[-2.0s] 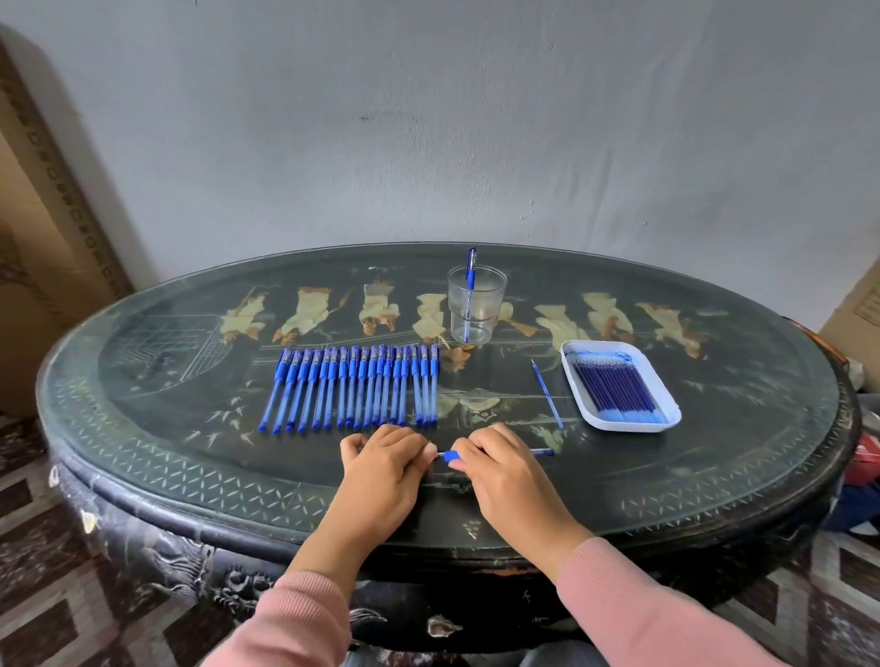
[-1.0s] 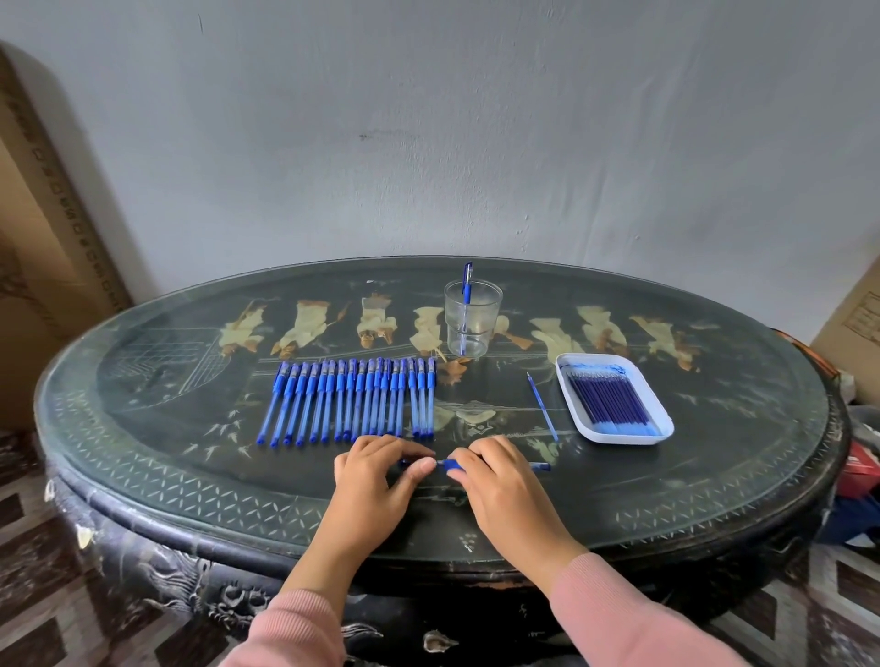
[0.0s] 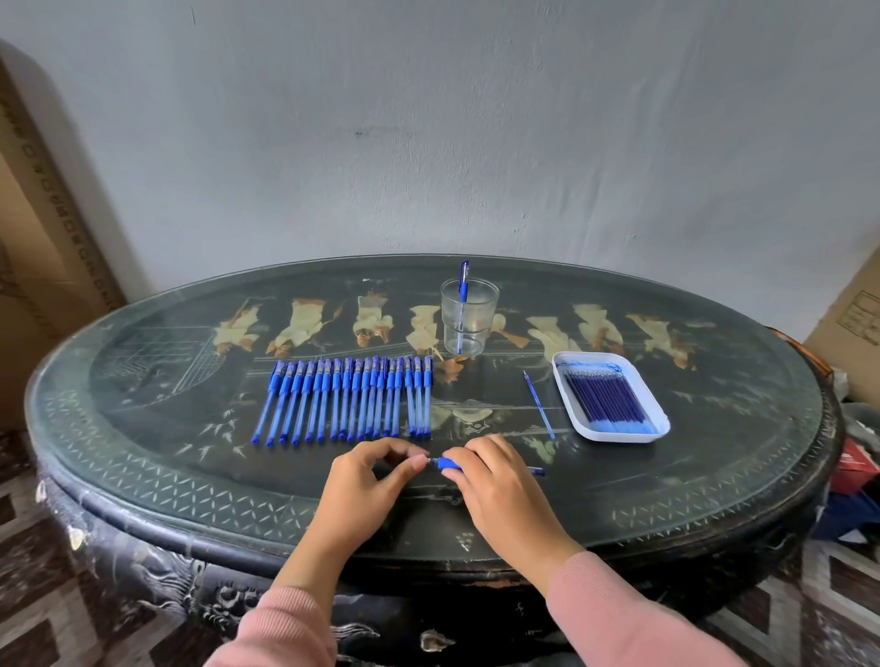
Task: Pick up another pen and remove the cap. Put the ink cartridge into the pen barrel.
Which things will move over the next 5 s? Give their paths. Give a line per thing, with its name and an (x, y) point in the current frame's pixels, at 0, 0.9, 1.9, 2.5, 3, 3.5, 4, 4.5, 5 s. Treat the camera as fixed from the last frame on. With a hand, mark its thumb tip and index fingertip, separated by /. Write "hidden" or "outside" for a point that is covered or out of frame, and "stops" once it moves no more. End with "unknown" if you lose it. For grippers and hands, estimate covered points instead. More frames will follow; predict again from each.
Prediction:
blue pen with clear barrel: (485, 466) (496, 461) (494, 463) (464, 441) (440, 439) (441, 440) (392, 422) (384, 401) (384, 399)
light blue ink cartridge: hidden hidden hidden hidden (467, 393) (483, 377) (533, 412) (524, 376) hidden
left hand: (425, 463)/(426, 464) (413, 479)/(426, 464) (414, 481)/(423, 453) (426, 471)/(413, 440) (433, 481)/(430, 458) (433, 481)/(430, 463) (399, 451)/(393, 432) (393, 434)/(386, 415) (392, 426)/(385, 406)
right hand: (450, 469)/(448, 463) (467, 459)/(466, 454) (466, 458)/(465, 454) (465, 419)/(467, 408) (456, 410)/(457, 403) (506, 339)/(500, 339) (543, 369)/(538, 353) (525, 382)/(525, 363) (520, 380)/(517, 363)

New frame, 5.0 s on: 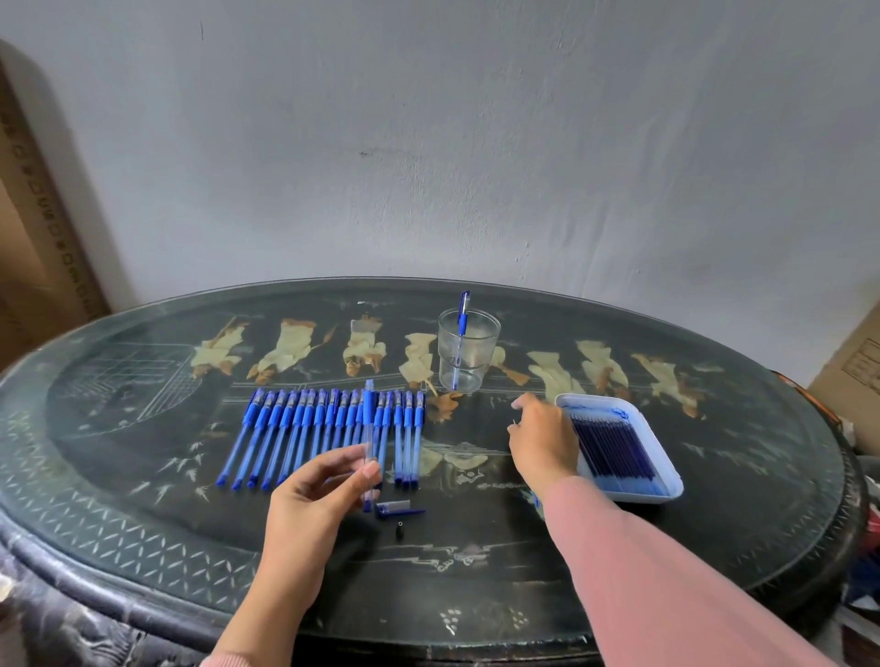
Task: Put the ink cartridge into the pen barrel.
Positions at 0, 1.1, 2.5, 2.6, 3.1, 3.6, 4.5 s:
blue pen with clear barrel: (369, 444) (384, 455) (415, 482) (414, 482) (409, 480) (402, 475) (379, 459)
dark blue ink cartridge: hidden (582, 409) (467, 358) (466, 358) (471, 363) (425, 402) (380, 451)
left hand: (375, 476)/(369, 452) (387, 488)/(381, 466) (407, 522)/(404, 501) (406, 521)/(403, 499) (405, 519)/(401, 499) (400, 514)/(398, 491) (380, 501)/(377, 478)
right hand: (519, 423)/(517, 404) (596, 426)/(593, 449) (458, 389)/(452, 383) (457, 389)/(452, 382) (457, 387)/(453, 385) (420, 427)/(415, 431) (399, 527)/(401, 515)

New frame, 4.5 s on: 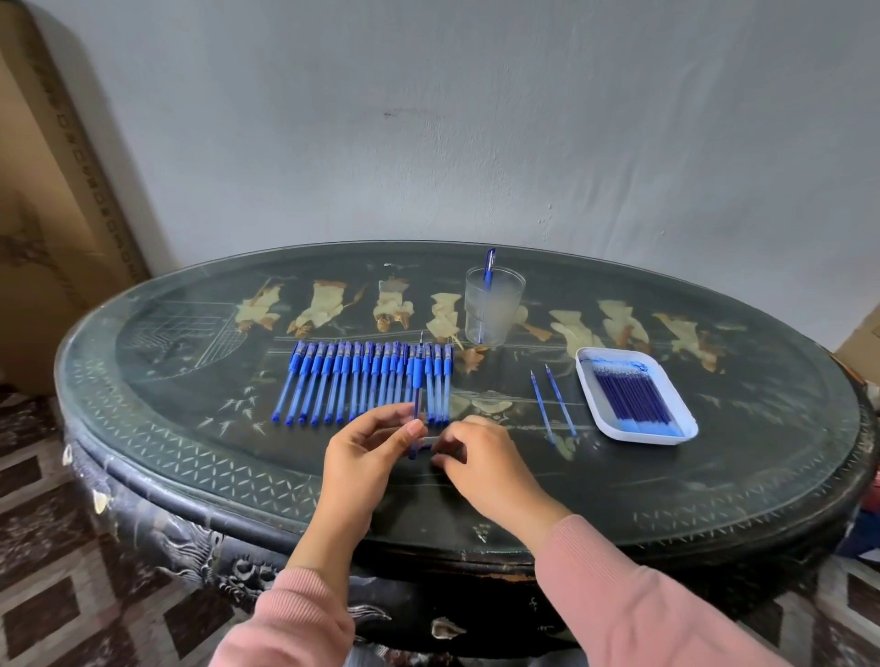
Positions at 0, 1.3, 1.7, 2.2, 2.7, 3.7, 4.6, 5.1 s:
blue pen with clear barrel: (415, 396) (440, 412) (438, 412) (438, 412) (437, 410) (433, 413) (410, 394) (426, 402)
clear pen cap with blue clip: (429, 441) (429, 441) (429, 441) (429, 441) (429, 441) (429, 441) (438, 438) (499, 379)
small metal pen tip: (435, 462) (460, 368) (458, 362) (458, 364) (454, 364) hidden (408, 345) (434, 356)
left hand: (417, 433)/(414, 413) (436, 446)/(433, 426) (436, 446)/(433, 426) (435, 445)/(433, 426) (434, 444)/(431, 424) (429, 446)/(426, 430) (409, 430)/(408, 413) (422, 437)/(422, 423)
right hand: (433, 457)/(434, 449) (446, 368)/(461, 368) (449, 371)/(456, 358) (446, 365)/(454, 368) (453, 370)/(450, 366) (443, 376)/(451, 380) (442, 441)/(441, 429) (501, 400)/(494, 385)

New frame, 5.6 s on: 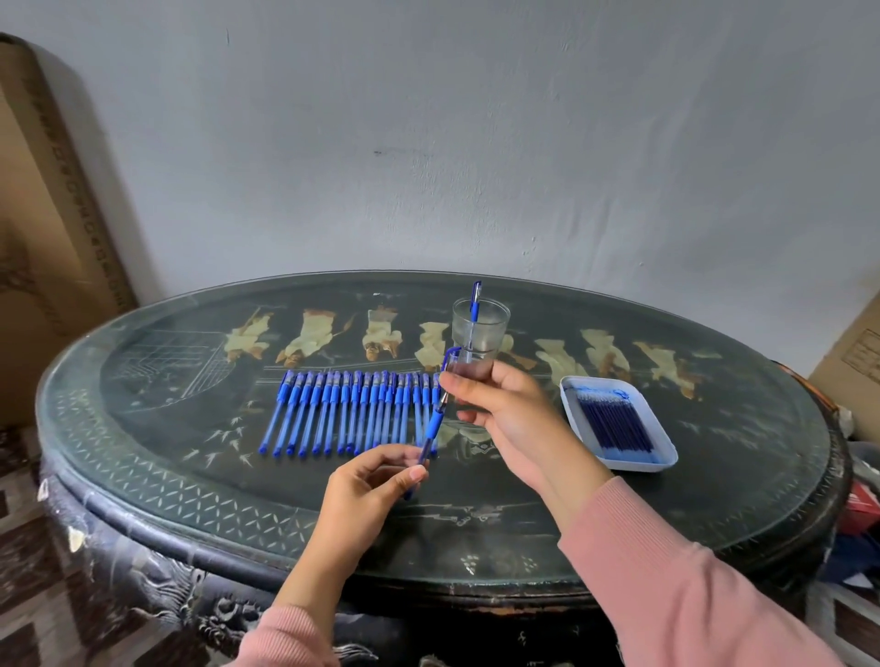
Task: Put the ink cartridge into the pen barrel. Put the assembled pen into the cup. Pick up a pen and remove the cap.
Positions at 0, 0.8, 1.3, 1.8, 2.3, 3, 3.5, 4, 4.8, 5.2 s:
blue pen with clear barrel: (428, 443) (417, 445) (426, 434) (515, 313) (495, 324) (485, 333) stops
clear pen cap with blue clip: (448, 366) (427, 405) (440, 390) (544, 282) (511, 290) (505, 315) stops
blue pen with clear barrel: (435, 410) (435, 410) (435, 410) (435, 410) (435, 410) (433, 409) (441, 410) (471, 404) (481, 489) (484, 484)
clear pen cap with blue clip: (436, 381) (436, 381) (436, 381) (436, 381) (436, 381) (436, 379) (431, 379) (448, 377) (428, 478) (431, 481)
capped blue pen: (425, 410) (425, 410) (425, 410) (425, 410) (425, 410) (425, 410) (428, 411) (451, 417) stops
left hand: (425, 478)/(421, 460) (411, 480)/(412, 465) (416, 473)/(418, 458) (429, 475)/(431, 452) (411, 465)/(417, 450) (419, 469)/(425, 454) (422, 468)/(425, 453) (420, 470)/(420, 447) (435, 489)/(440, 475) (442, 490)/(444, 473)
right hand: (438, 386)/(447, 379) (414, 412)/(432, 415) (427, 411)/(438, 415) (525, 298)/(541, 296) (509, 297)/(509, 307) (437, 406)/(450, 436) (440, 417)/(449, 420) (481, 423)/(482, 432) (458, 492)/(453, 478) (461, 490)/(461, 483)

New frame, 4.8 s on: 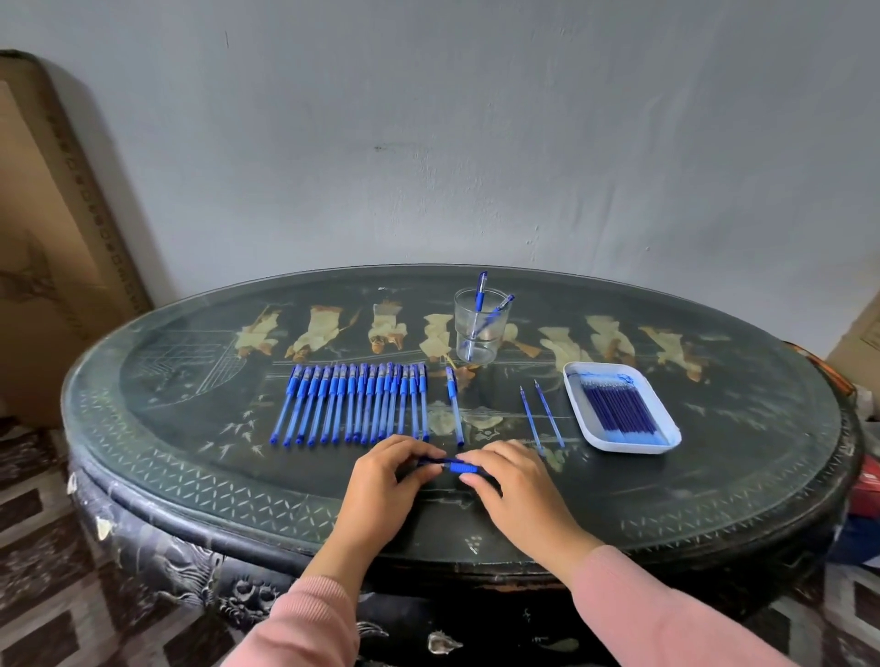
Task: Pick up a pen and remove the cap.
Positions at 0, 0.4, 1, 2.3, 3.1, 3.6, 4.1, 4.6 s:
blue pen with clear barrel: (480, 470) (484, 466) (489, 466) (511, 460) (502, 465) stops
clear pen cap with blue clip: (430, 462) (434, 464) (436, 461) (407, 467) (412, 481) stops
small metal pen tip: hidden hidden hidden (457, 447) (447, 457) (447, 466) (445, 462) (439, 458)
left hand: (438, 473)/(443, 460) (446, 475)/(447, 458) (438, 469)/(444, 461) (410, 476)/(404, 468) (438, 477)/(430, 442) (446, 465)/(439, 471) (445, 471)/(439, 463) (449, 470)/(442, 449)
right hand: (461, 476)/(457, 463) (465, 475)/(465, 468) (466, 471)/(470, 472) (486, 457)/(489, 458) (473, 466)/(474, 465) (469, 469)/(474, 474) (469, 471)/(467, 462) (474, 470)/(468, 458)

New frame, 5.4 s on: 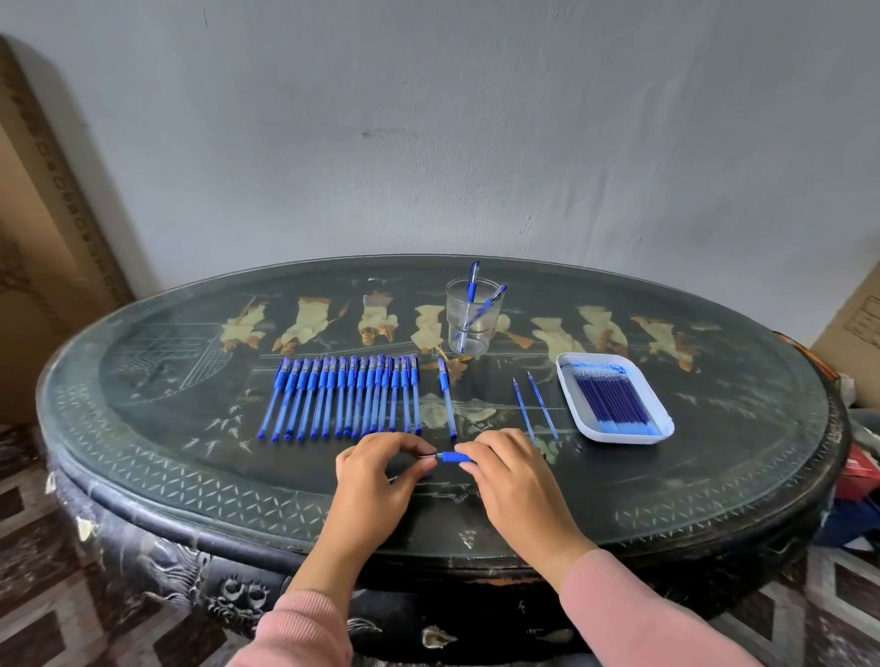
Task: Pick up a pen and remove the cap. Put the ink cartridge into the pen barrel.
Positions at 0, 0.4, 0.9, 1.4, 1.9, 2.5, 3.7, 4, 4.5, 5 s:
blue pen with clear barrel: (490, 459) (490, 458) (490, 460) (490, 458) (490, 454) (491, 456) (445, 420) (425, 427) (424, 429) (413, 425)
small metal pen tip: (430, 455) (429, 454) (430, 457) (398, 433) (405, 438) hidden (416, 465) hidden hidden hidden
light blue ink cartridge: hidden hidden hidden (422, 449) (430, 434) (433, 433) (442, 399) (444, 389) (460, 375) (546, 385)
left hand: (435, 465)/(432, 450) (448, 467)/(433, 432) (433, 459)/(427, 457) (398, 440)/(394, 441) (400, 452)/(403, 447) (416, 466)/(416, 461) (446, 472)/(430, 433) (427, 464)/(421, 443) (425, 464)/(420, 443) (417, 459)/(413, 438)
right hand: (466, 466)/(461, 452) (467, 465)/(463, 452) (466, 466)/(460, 452) (471, 464)/(464, 452) (477, 456)/(470, 447) (477, 457)/(471, 446) (443, 422)/(447, 411) (433, 418)/(435, 406) (484, 342)/(476, 341) (548, 342)/(546, 348)

